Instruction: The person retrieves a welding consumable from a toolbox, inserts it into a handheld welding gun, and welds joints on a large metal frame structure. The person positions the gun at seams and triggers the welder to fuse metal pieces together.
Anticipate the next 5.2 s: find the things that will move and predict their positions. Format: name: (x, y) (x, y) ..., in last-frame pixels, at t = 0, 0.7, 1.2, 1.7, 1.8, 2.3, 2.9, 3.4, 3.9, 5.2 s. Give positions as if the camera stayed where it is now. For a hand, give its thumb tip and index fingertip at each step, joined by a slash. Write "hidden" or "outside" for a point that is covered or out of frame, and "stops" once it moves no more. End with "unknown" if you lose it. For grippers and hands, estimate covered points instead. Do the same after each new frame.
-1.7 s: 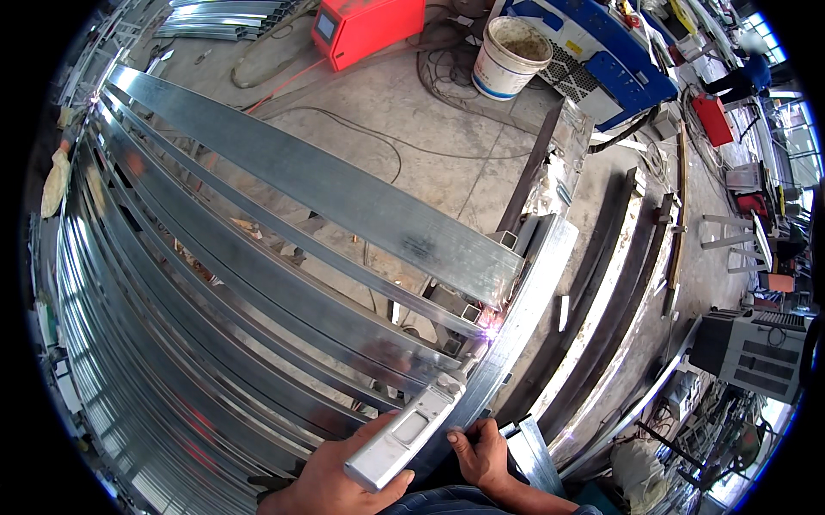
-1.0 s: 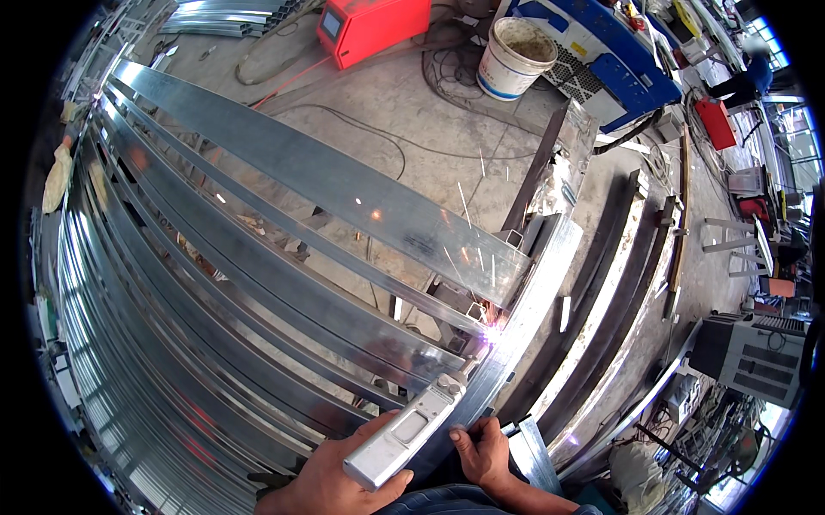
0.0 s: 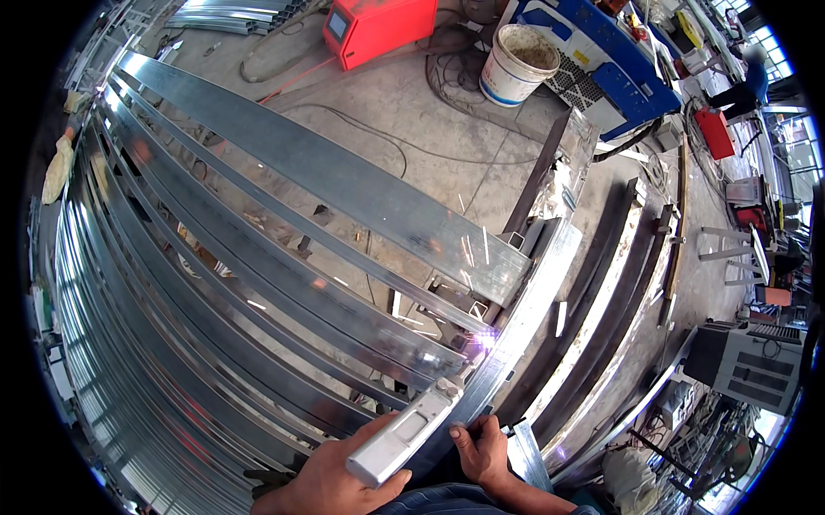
silver handheld welding gun: (411, 430) (377, 453) (318, 460) (357, 475) (359, 474) (375, 461) (393, 436) (395, 435) (402, 440) (400, 451)
left hand: (408, 480)/(408, 432) (376, 498)/(380, 462) (338, 511)/(329, 477) outside/(364, 484) outside/(364, 482) (374, 510)/(370, 458) (387, 485)/(380, 422) (386, 485)/(383, 442) (393, 490)/(387, 434) (395, 497)/(381, 429)
right hand: (449, 429)/(472, 430) (452, 428)/(474, 429) (459, 355)/(478, 319) (338, 342)/(324, 239) (340, 343)/(322, 241) (338, 343)/(319, 245) (333, 342)/(313, 246) unknown

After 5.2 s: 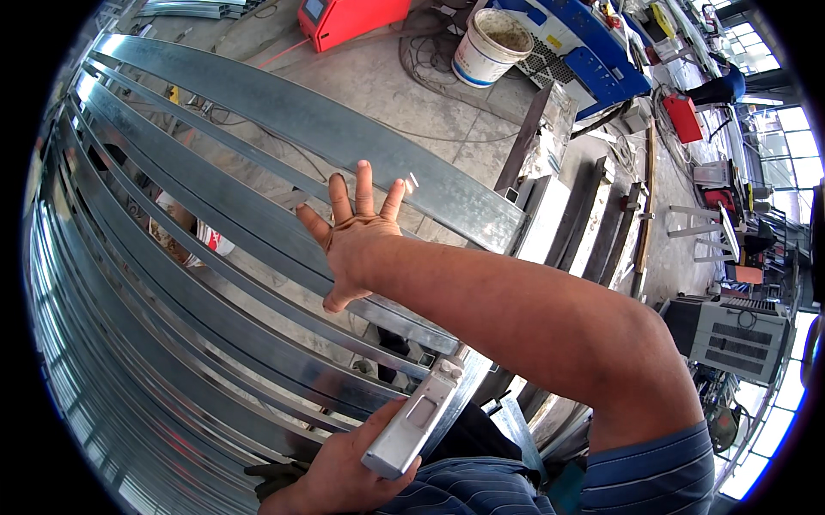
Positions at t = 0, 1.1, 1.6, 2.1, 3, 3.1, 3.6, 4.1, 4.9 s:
silver handheld welding gun: (418, 416) (408, 423) (404, 433) (429, 437) (440, 441) (440, 441) (431, 442) (422, 442) (420, 445)
left hand: (421, 468)/(394, 396) (415, 474)/(393, 405) (407, 481)/(393, 424) (420, 483)/(407, 429) (429, 487)/(416, 431) (433, 494)/(412, 429) (420, 483)/(408, 428) (417, 486)/(402, 428) (418, 496)/(392, 430)

